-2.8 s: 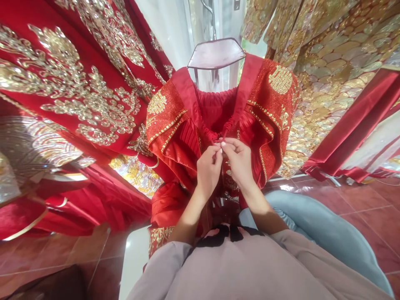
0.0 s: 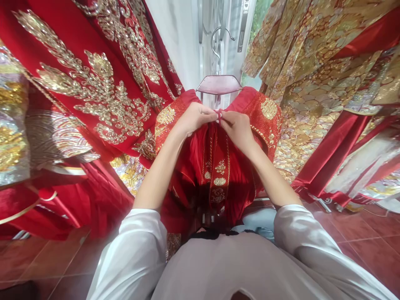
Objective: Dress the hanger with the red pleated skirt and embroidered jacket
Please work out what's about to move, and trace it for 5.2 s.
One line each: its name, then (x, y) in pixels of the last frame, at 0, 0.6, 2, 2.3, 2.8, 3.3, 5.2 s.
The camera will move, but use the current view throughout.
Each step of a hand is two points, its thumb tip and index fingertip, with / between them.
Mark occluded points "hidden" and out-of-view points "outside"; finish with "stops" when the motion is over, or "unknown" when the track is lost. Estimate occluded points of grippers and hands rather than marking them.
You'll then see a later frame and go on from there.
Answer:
red pleated skirt: (216, 158) (217, 159) (218, 160) (218, 154) (217, 154) (217, 147) (222, 149)
left hand: (220, 118)/(214, 123) (217, 123)/(217, 129) (212, 119)/(202, 126) (192, 98)/(196, 83) (186, 89)/(188, 98) unknown
right hand: (218, 120)/(214, 123) (215, 121)/(214, 123) (238, 110)/(243, 108) (268, 104)/(270, 91) (281, 113)/(272, 120) (262, 82)/(262, 100) (290, 129)/(295, 144)

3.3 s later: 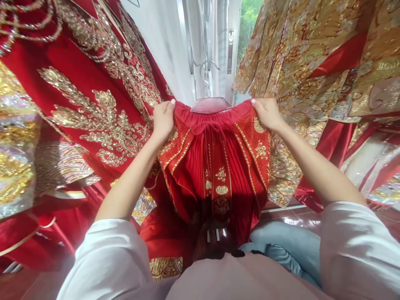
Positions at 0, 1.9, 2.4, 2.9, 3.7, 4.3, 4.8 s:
red pleated skirt: (214, 163) (218, 164) (215, 162) (214, 156) (203, 168) (203, 168) (221, 166)
red gold-embroidered jacket: (164, 246) (164, 246) (164, 246) (164, 246) outside (112, 270) (120, 217)
right hand: (250, 102)/(252, 115) (282, 141)/(289, 154) (267, 129)/(266, 120) (257, 153)/(272, 138) (147, 242)/(146, 235) (137, 226)/(99, 246) (165, 135)/(172, 130)

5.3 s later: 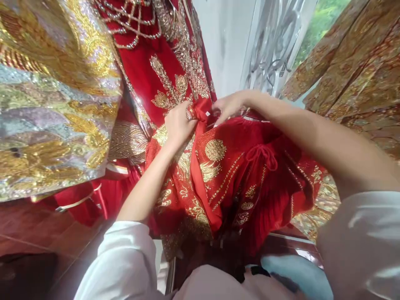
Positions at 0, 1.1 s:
red gold-embroidered jacket: (184, 171) (212, 134)
left hand: (194, 118)/(193, 109) (218, 147)/(205, 137)
right hand: (212, 129)/(214, 123) (220, 119)/(223, 116)

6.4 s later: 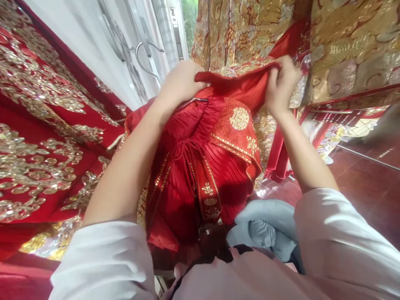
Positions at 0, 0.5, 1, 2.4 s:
red gold-embroidered jacket: (241, 83) (233, 107) (204, 146) (208, 160)
left hand: (211, 86)/(207, 88) (220, 127)/(229, 119) (171, 155)/(169, 155) (121, 117)/(124, 137)
right hand: (266, 72)/(260, 80) (259, 88)/(255, 85) (214, 169)/(212, 154) (210, 103)/(211, 119)

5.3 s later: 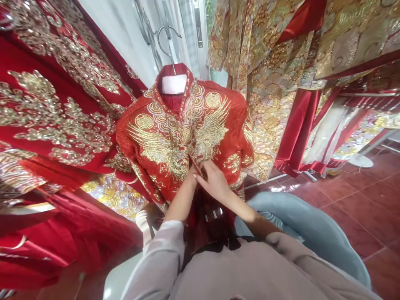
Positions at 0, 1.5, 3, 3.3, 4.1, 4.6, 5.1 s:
red gold-embroidered jacket: (186, 137) (195, 129) (200, 148) (200, 149) (198, 150) (197, 152) (199, 149)
left hand: (202, 154)/(202, 150) (189, 210)/(189, 212) (207, 212)/(204, 211) (206, 209)/(202, 208) (200, 210)/(200, 208) (201, 212)/(198, 205) (203, 212)/(202, 212)
right hand: (198, 174)/(199, 173) (233, 203)/(238, 196) (211, 209)/(212, 202) (208, 209)/(211, 203) (203, 211)/(206, 208) (202, 210)/(205, 206) (205, 216)/(208, 223)

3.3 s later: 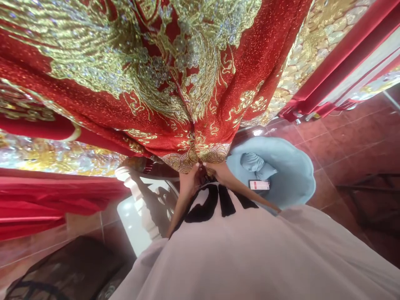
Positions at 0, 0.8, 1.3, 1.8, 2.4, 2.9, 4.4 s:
red gold-embroidered jacket: (184, 75) (180, 78) (180, 81) (182, 75) (175, 67) (167, 37) (185, 57)
left hand: (199, 163)/(194, 161) (192, 165)/(192, 161) (194, 166)/(188, 158) (195, 165)/(194, 164) (197, 164)/(194, 165) (201, 165)/(198, 166) (153, 168)/(147, 169)
right hand: (202, 164)/(205, 155) (196, 165)/(198, 161) (195, 165)/(197, 160) (198, 169)/(201, 174) (191, 165)/(193, 169) (185, 123)/(183, 120) (216, 150)/(220, 155)

